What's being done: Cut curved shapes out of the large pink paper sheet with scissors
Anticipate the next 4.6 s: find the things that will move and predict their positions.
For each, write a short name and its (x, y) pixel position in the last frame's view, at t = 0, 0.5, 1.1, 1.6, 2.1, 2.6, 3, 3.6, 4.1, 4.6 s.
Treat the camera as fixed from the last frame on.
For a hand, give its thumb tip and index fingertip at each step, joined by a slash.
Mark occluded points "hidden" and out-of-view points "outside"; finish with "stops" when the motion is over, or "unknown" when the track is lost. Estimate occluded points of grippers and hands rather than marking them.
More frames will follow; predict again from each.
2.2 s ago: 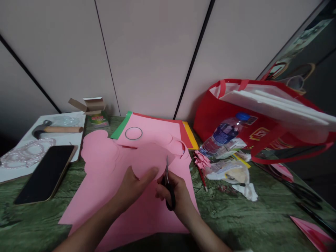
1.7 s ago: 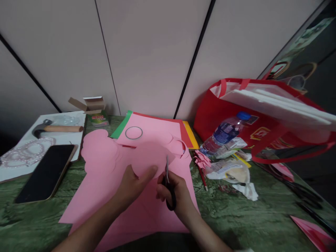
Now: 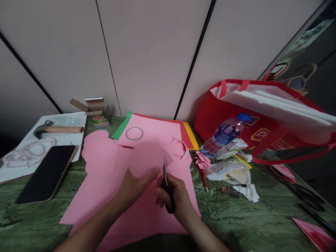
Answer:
left hand: (156, 167)/(156, 168) (161, 171)/(162, 182) (157, 170)/(161, 173) (154, 169)/(152, 177) (155, 168)/(156, 173) (157, 171)/(159, 179) (158, 171)/(159, 181) (155, 169)/(155, 177) (154, 167)/(151, 179) (154, 169)/(155, 171)
right hand: (153, 188)/(158, 191) (153, 188)/(158, 185) (154, 188)/(159, 188) (155, 187)/(159, 189) (151, 189)/(157, 183) stops

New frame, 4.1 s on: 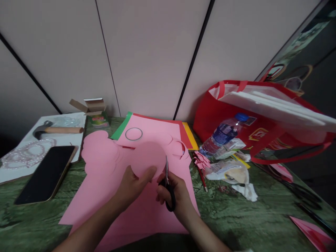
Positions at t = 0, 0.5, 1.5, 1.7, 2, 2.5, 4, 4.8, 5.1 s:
pink paper circle: (149, 160) (148, 160) (148, 159) (147, 156) (146, 154) (98, 140) (95, 144) stops
left hand: (154, 168)/(151, 179) (154, 170)/(154, 172) (152, 168)/(152, 171) (151, 165)/(147, 173) (150, 163)/(147, 170) (110, 138)/(113, 148) (127, 152)/(125, 159) (134, 150)/(131, 160) (147, 156)/(144, 167)
right hand: (154, 188)/(159, 184) (153, 189)/(158, 182) (154, 188)/(159, 184) (155, 186)/(159, 183) (155, 184)/(159, 182) (153, 183)/(157, 182) (164, 170)/(162, 175) (163, 171)/(162, 177) (163, 171)/(162, 177)

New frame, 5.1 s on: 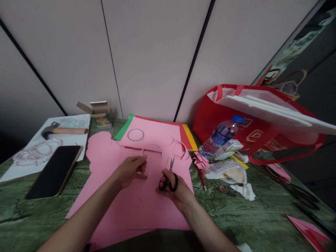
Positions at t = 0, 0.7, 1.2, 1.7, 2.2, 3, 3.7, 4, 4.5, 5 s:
black-handled scissors: (170, 177) (169, 177) (178, 172) (182, 170) (182, 171) (164, 187) (163, 186) (162, 188) (165, 187) (167, 185)
pink paper sheet with curved cutouts: (155, 172) (159, 169) (160, 163) (160, 158) (158, 155) (144, 153) (147, 153) (146, 156) (149, 156) (151, 159)
left hand: (148, 155)/(145, 165) (157, 171)/(153, 171) (147, 167)/(138, 168) (134, 144)/(149, 151) (154, 160)/(155, 154) (150, 162)/(150, 165) (153, 165)/(158, 184) (153, 164)/(163, 183) (155, 165)/(167, 182) (154, 167)/(162, 182)
right hand: (163, 169)/(163, 175) (163, 168)/(163, 176) (169, 166)/(171, 165) (173, 165)/(176, 166) (171, 166)/(176, 167) (149, 191)/(153, 184) (150, 191)/(153, 183) (150, 194)/(151, 184) (151, 189)/(155, 186) (152, 189)/(157, 182)

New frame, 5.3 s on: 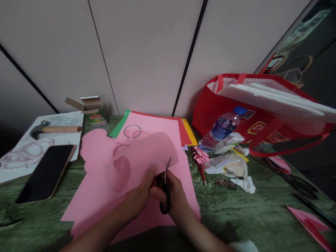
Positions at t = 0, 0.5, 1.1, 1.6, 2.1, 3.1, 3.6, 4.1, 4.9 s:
black-handled scissors: (165, 185) (165, 183) (165, 182) (168, 181) stops
left hand: (152, 166)/(160, 177) (155, 166)/(165, 183) (151, 165)/(157, 193) (152, 166)/(148, 167) (153, 167)/(149, 166) (156, 168)/(157, 175) unknown
right hand: (149, 190)/(155, 184) (149, 188)/(154, 184) (151, 184)/(156, 186) (152, 183)/(160, 180) (153, 183)/(162, 181) (155, 181)/(160, 180) (154, 181)/(160, 180) (156, 180)/(160, 180) (156, 178)/(160, 179)

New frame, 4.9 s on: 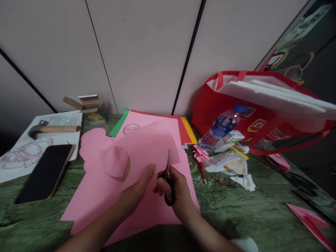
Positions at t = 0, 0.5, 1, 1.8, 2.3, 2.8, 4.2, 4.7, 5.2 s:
right hand: (156, 177)/(160, 178) (150, 181)/(157, 182) (150, 188)/(157, 183) (150, 183)/(158, 184) (153, 183)/(156, 185) (153, 183)/(157, 184) (152, 182)/(158, 180) (151, 183)/(157, 180) (153, 181)/(164, 165)

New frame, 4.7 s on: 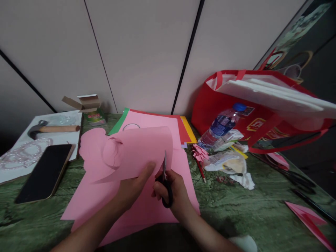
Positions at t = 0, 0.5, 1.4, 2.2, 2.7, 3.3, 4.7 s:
left hand: (151, 162)/(151, 172) (154, 165)/(153, 161) (154, 165)/(151, 158) (154, 164)/(149, 153) (153, 164)/(150, 156) (151, 163)/(150, 157) (149, 160)/(151, 160)
right hand: (150, 182)/(156, 179) (152, 180)/(163, 164) (151, 183)/(163, 167) (151, 183)/(165, 171) (152, 182)/(160, 174) (150, 180)/(162, 168) (150, 181)/(162, 169)

